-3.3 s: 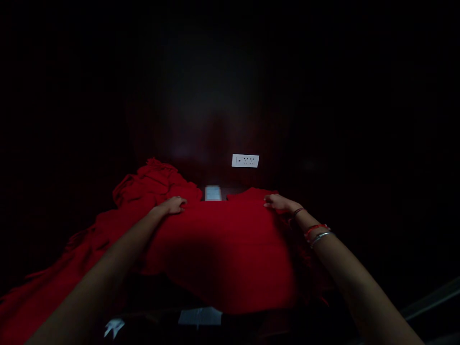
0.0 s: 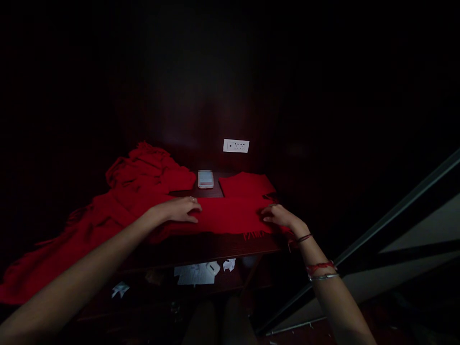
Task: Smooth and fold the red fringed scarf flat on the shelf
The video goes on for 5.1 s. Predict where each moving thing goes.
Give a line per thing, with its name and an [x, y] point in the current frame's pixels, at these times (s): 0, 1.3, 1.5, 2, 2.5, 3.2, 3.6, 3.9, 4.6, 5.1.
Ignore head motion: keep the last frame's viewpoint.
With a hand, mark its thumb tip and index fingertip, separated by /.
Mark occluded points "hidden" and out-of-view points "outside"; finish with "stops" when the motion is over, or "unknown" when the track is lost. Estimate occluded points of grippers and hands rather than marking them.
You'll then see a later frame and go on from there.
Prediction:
red fringed scarf: [176, 218] [181, 203] [189, 204] [161, 217] [166, 216] [164, 222] [162, 220] [162, 220] [161, 221] [158, 220]
left hand: [193, 220]/[196, 211] [170, 168]/[165, 166] [210, 164]/[210, 156] [214, 197]/[216, 192] [216, 193]/[217, 194] [219, 195]/[219, 197] [217, 195]/[216, 197] [218, 196]/[217, 198] [213, 194]/[215, 196] [214, 193]/[214, 194]
right hand: [266, 221]/[261, 216] [238, 167]/[233, 169] [225, 146]/[218, 148] [221, 192]/[226, 198] [224, 195]/[223, 193] [221, 201]/[220, 197] [223, 196]/[222, 196] [222, 196]/[224, 200] [225, 197]/[223, 193] [229, 192]/[226, 192]

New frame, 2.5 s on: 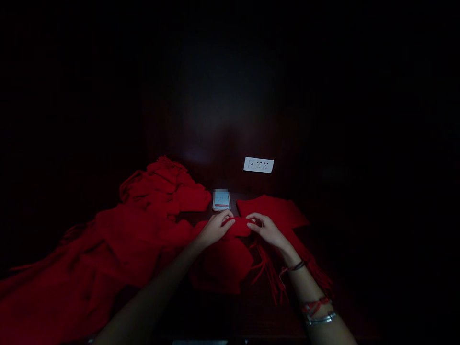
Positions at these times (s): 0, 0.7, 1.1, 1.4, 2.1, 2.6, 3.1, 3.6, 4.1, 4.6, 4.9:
red fringed scarf: [169, 247] [165, 256] [163, 253] [164, 253] [162, 253] [159, 252] [157, 251] [161, 248] stops
right hand: [245, 226]/[243, 222] [240, 233]/[240, 228] [243, 227]/[242, 226] [242, 227]/[244, 232] [246, 228]/[244, 222] [251, 222]/[247, 221] [252, 221]/[248, 220] [249, 222]/[246, 225] [242, 224]/[243, 219] [244, 225]/[243, 223] [245, 224]/[243, 227]

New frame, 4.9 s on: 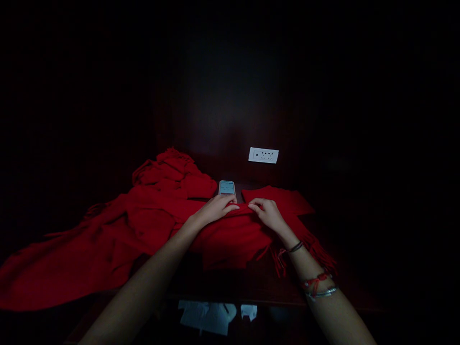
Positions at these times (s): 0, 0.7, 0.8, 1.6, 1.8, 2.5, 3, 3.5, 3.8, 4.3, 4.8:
red fringed scarf: [174, 225] [175, 223] [173, 223] [171, 225] [171, 225] [195, 230] [200, 234] [200, 236] [201, 230] [202, 230] [182, 222]
left hand: [239, 206]/[236, 208] [239, 206]/[237, 206] [238, 204]/[236, 205] [233, 201]/[232, 202] [234, 202]/[234, 204] [224, 198]/[226, 198] [236, 205]/[234, 205] [237, 207]/[237, 205] [230, 199]/[228, 197] [231, 198]/[231, 200] [241, 206]/[245, 199]
right hand: [249, 206]/[247, 209] [248, 208]/[245, 203] [249, 205]/[246, 207] [249, 206]/[247, 198] [247, 204]/[245, 205] [262, 200]/[261, 200] [244, 207]/[245, 210] [244, 208]/[242, 205] [273, 198]/[271, 197] [264, 197]/[262, 198] [266, 203]/[265, 204]

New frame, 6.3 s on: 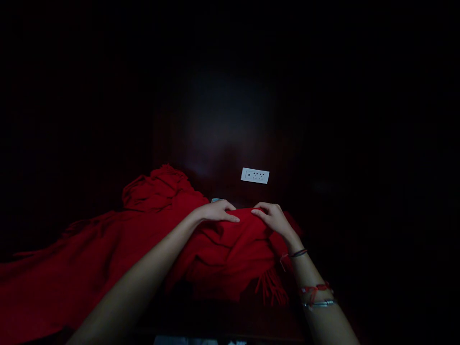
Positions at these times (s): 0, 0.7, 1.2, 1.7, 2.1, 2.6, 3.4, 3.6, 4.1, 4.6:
red fringed scarf: [201, 247] [184, 254] [182, 257] [205, 250] [212, 254] [215, 252] [215, 251] [222, 246] [218, 250] [220, 254]
left hand: [240, 220]/[235, 222] [221, 224]/[219, 229] [216, 219]/[220, 221] [215, 214]/[215, 215] [221, 221]/[221, 219] [216, 219]/[211, 219] [219, 217]/[220, 216] stops
right hand: [255, 210]/[253, 212] [238, 221]/[238, 224] [248, 218]/[248, 204] [277, 210]/[272, 205] [231, 224]/[229, 209] [247, 223]/[250, 224] [239, 202]/[236, 202] [253, 199]/[253, 195] [235, 207]/[236, 209] [222, 220]/[223, 215]

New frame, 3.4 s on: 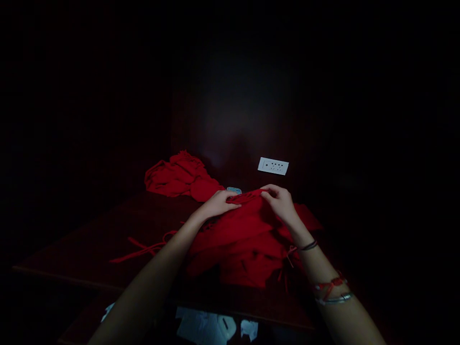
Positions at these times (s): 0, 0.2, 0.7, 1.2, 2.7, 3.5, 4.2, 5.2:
red fringed scarf: [237, 238] [243, 233] [241, 237] [243, 241] [249, 240] [254, 237] [254, 237] [260, 231]
left hand: [242, 205]/[241, 204] [241, 205]/[241, 205] [241, 206]/[242, 205] [241, 208]/[243, 205] [244, 206]/[244, 202] [235, 207]/[236, 207] [231, 173]/[233, 169] [244, 183]/[253, 182]
right hand: [262, 191]/[259, 192] [278, 189]/[276, 185] [258, 196]/[258, 199] [245, 208]/[245, 204] [254, 202]/[254, 201] [269, 190]/[273, 189] [292, 198]/[292, 197] [308, 183]/[302, 186]

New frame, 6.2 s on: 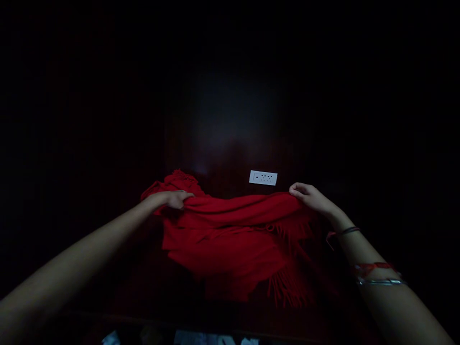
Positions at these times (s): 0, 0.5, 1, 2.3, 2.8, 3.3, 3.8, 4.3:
red fringed scarf: [234, 240] [229, 251] [230, 254] [230, 250] [230, 256] [234, 252] [237, 249] [233, 256]
left hand: [188, 209]/[197, 199] [252, 223]/[257, 218] [240, 222]/[247, 217] [235, 226]/[232, 224] [243, 235]/[244, 233] [229, 222]/[230, 219] [223, 220]/[220, 217] [233, 226]/[236, 226]
right hand: [290, 191]/[291, 195] [271, 208]/[271, 211] [262, 217]/[261, 219] [276, 214]/[274, 217] [241, 238]/[238, 225] [264, 223]/[263, 212] [288, 211]/[286, 210] [243, 232]/[241, 230]

